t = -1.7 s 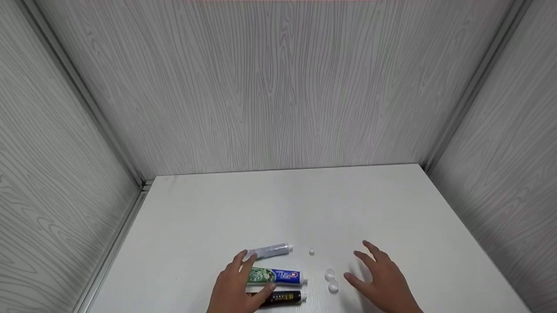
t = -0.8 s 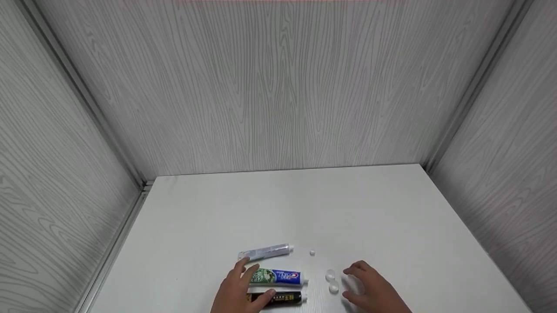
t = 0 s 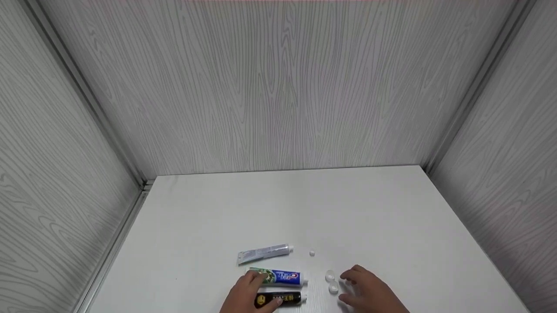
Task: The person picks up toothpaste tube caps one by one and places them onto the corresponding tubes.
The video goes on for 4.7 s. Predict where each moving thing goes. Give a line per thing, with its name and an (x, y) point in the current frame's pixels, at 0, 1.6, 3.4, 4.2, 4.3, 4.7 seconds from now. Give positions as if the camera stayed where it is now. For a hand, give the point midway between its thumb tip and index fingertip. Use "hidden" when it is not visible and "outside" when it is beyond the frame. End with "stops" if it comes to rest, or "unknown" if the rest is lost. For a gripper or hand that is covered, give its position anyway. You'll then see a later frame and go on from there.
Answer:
black toothpaste tube: (278, 299) (280, 299) (283, 297) (289, 297) stops
left hand: (273, 283) (275, 295) (279, 292) (286, 292) (287, 291) (291, 289)
right hand: (336, 285) (327, 290) (326, 285) (320, 285) stops

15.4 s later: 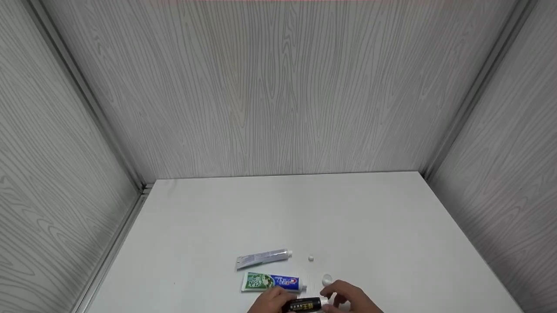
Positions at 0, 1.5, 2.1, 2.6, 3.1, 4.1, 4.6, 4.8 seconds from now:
large white tube cap: (325, 302) (325, 303) (326, 305) (326, 304) (324, 303) (321, 310) stops
right hand: (319, 294) (321, 295) (321, 298) (320, 299) (318, 296) (323, 285) stops

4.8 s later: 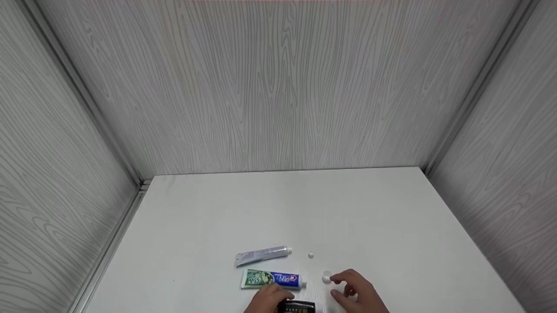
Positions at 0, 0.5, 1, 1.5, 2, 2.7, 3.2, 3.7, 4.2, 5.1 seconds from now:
green and blue toothpaste tube: (272, 279) (272, 279) (272, 279) (272, 279) (272, 279) (273, 279) (273, 280) (273, 276) (276, 272) (282, 272)
small white tube cap: (311, 255) (311, 255) (311, 255) (311, 255) (311, 255) (311, 255) (311, 255) (311, 254) (317, 258) (326, 264)
left hand: (290, 300) (290, 292) (285, 282) (277, 273) (273, 269) (277, 276) (277, 277) (277, 274) (279, 270) (285, 267)
right hand: (327, 280) (329, 272) (330, 265) (330, 258) (330, 251) (325, 247) (313, 251) (306, 253) (311, 255) (320, 260)

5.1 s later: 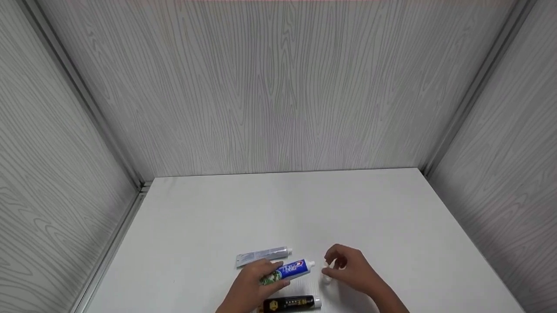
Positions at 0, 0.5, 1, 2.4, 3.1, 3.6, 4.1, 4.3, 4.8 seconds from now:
green and blue toothpaste tube: (282, 273) (287, 273) (290, 276) (292, 281) stops
small white tube cap: (326, 264) (328, 265) (326, 268) (324, 276) stops
left hand: (285, 268) (289, 269) (292, 271) (294, 276) stops
right hand: (320, 260) (321, 261) (318, 264) (317, 271) (321, 272) stops

